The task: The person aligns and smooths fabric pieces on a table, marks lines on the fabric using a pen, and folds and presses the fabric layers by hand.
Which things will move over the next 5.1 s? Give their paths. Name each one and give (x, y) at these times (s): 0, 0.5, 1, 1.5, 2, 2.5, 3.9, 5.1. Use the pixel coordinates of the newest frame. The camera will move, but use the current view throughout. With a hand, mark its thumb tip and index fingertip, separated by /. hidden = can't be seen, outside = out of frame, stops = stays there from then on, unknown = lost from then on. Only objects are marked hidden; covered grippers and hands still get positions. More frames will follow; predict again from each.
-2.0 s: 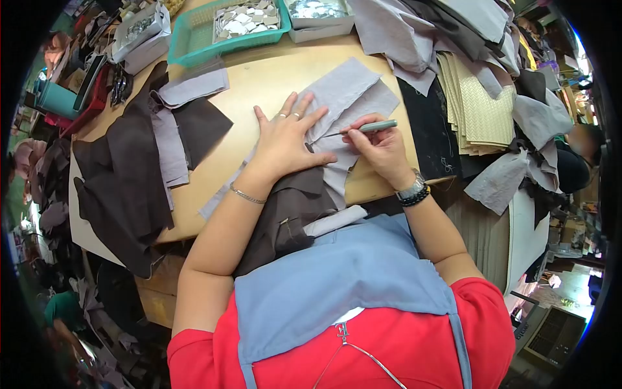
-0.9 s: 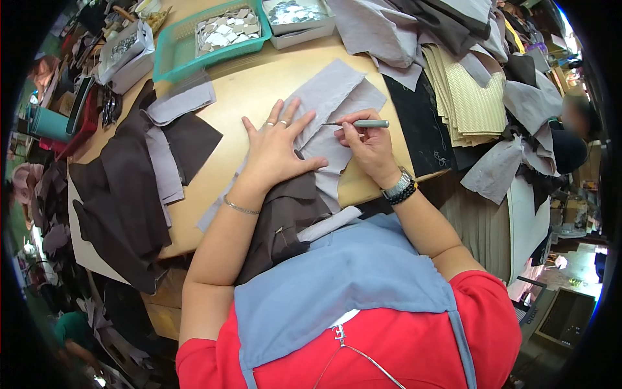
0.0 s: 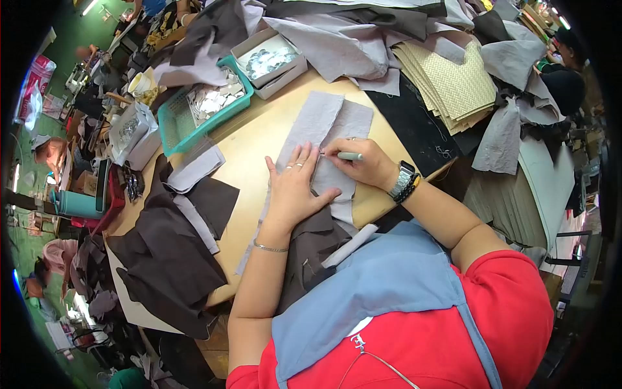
gray pen: (346, 156) (347, 127) (361, 116) (351, 123) (353, 125) (347, 125) (358, 97) (358, 104)
left hand: (338, 195)/(315, 149) (337, 194)/(312, 150) (328, 163)/(313, 154) (324, 162)/(312, 152) (324, 164)/(312, 153) (324, 163)/(312, 152) (333, 172)/(311, 138) (330, 169)/(319, 144)
right hand: (332, 157)/(333, 151) (331, 143)/(335, 134) (335, 133)/(337, 127) (331, 139)/(334, 132) (330, 140)/(333, 134) (330, 143)/(332, 136) (343, 108)/(345, 105) (340, 113)/(340, 112)

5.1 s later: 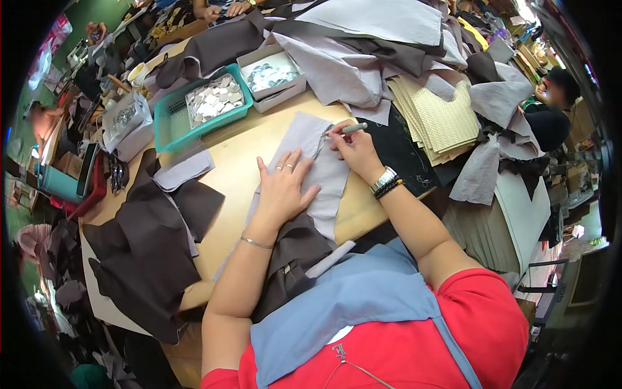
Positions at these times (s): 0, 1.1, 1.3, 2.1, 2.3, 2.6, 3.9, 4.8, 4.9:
gray pen: (350, 129) (355, 117) (351, 117) (378, 107) (357, 131) (342, 148) (333, 161) stops
right hand: (332, 136)/(332, 135) (335, 126)/(339, 123) (335, 125)/(338, 122) (362, 105)/(364, 104) (340, 134)/(341, 132) (323, 159)/(323, 156) (319, 182)/(319, 178) (312, 178)/(312, 174) (310, 179)/(311, 175)

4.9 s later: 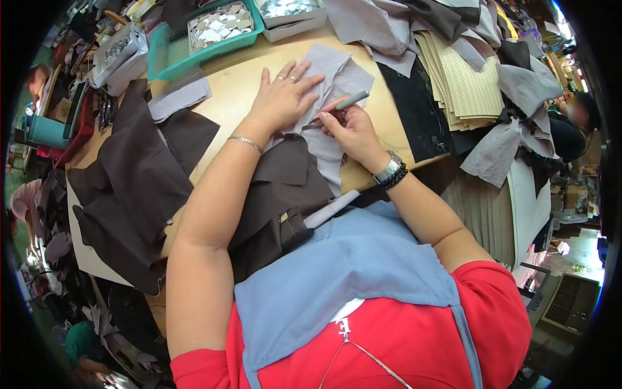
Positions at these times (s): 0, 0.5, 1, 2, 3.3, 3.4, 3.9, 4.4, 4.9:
gray pen: (346, 104) (347, 110) (357, 104) (350, 108) (321, 120) (325, 120) (399, 86) (393, 85) (393, 85)
seamed lavender and dark brown fabric piece: (299, 135) (299, 135) (300, 135) hidden (310, 150) (310, 150) (310, 150) (295, 136) (292, 137)
right hand: (320, 116)/(321, 112) (324, 123)/(325, 120) (333, 108)/(332, 106) (325, 117)/(326, 115) (308, 138)/(306, 135) (310, 141)/(308, 137) (401, 99)/(406, 89) (337, 88)/(340, 78) (337, 88)/(326, 78)

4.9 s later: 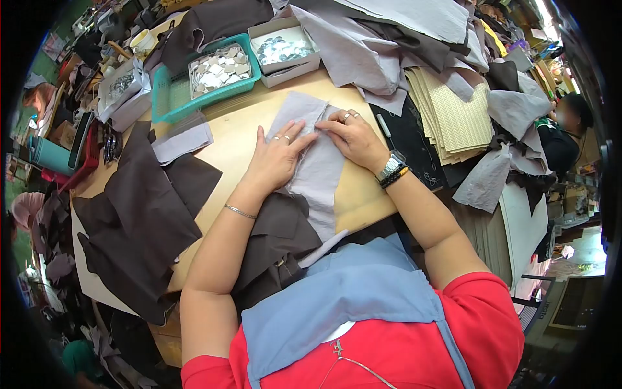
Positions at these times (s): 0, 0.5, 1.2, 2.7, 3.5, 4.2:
left hand: (296, 149)/(312, 134) (298, 147)/(309, 134) (302, 134)/(315, 117) (295, 160)/(302, 161) (285, 178)/(297, 172) (301, 180)/(298, 166)
right hand: (331, 134)/(320, 125) (331, 130)/(327, 114) (327, 125)/(329, 108) (323, 142)/(317, 132) (327, 149)/(313, 141) (327, 150)/(308, 144)

